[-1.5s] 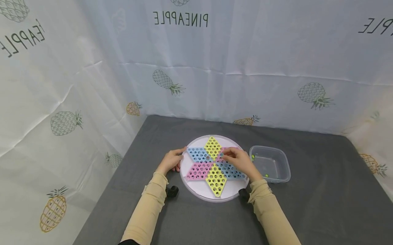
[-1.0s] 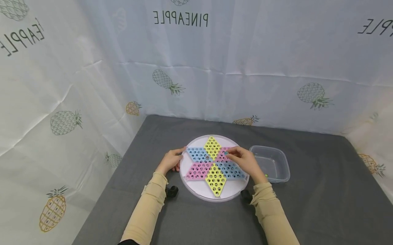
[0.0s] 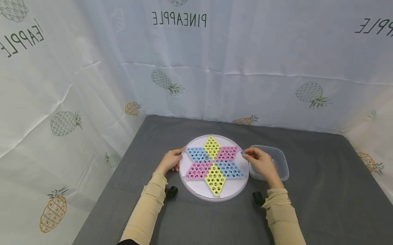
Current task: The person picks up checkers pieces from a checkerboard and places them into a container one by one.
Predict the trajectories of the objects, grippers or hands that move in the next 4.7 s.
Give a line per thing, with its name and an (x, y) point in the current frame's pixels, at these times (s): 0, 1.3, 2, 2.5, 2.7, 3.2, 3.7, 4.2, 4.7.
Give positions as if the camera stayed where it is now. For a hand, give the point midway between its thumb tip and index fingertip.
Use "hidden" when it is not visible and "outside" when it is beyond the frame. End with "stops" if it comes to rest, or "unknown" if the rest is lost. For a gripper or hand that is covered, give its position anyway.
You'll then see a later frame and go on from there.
blue marble: (243, 153) (253, 158) (253, 160) stops
right hand: (244, 155) (257, 157) (255, 161) (255, 162) (254, 162) (254, 162) (256, 159) (257, 157) (250, 152)

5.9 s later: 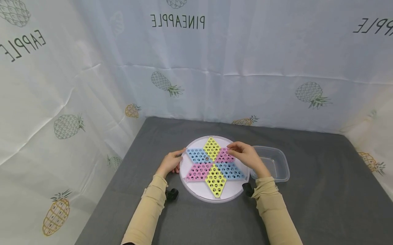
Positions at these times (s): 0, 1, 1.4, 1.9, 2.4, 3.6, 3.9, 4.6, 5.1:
clear amber marble: (207, 159) (207, 159) (207, 159) (207, 159) (207, 158) (209, 157) (210, 157) (217, 155) (227, 153)
right hand: (228, 151) (211, 157) (210, 159) (207, 160) (207, 161) (209, 161) (211, 160) (219, 157) (228, 155)

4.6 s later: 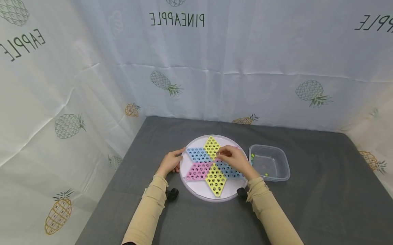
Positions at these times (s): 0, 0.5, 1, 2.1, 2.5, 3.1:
clear amber marble: (217, 154) (227, 152) (235, 151) (251, 153) (253, 155) (253, 156)
right hand: (218, 156) (228, 154) (235, 153) (252, 155) (255, 156) (256, 158)

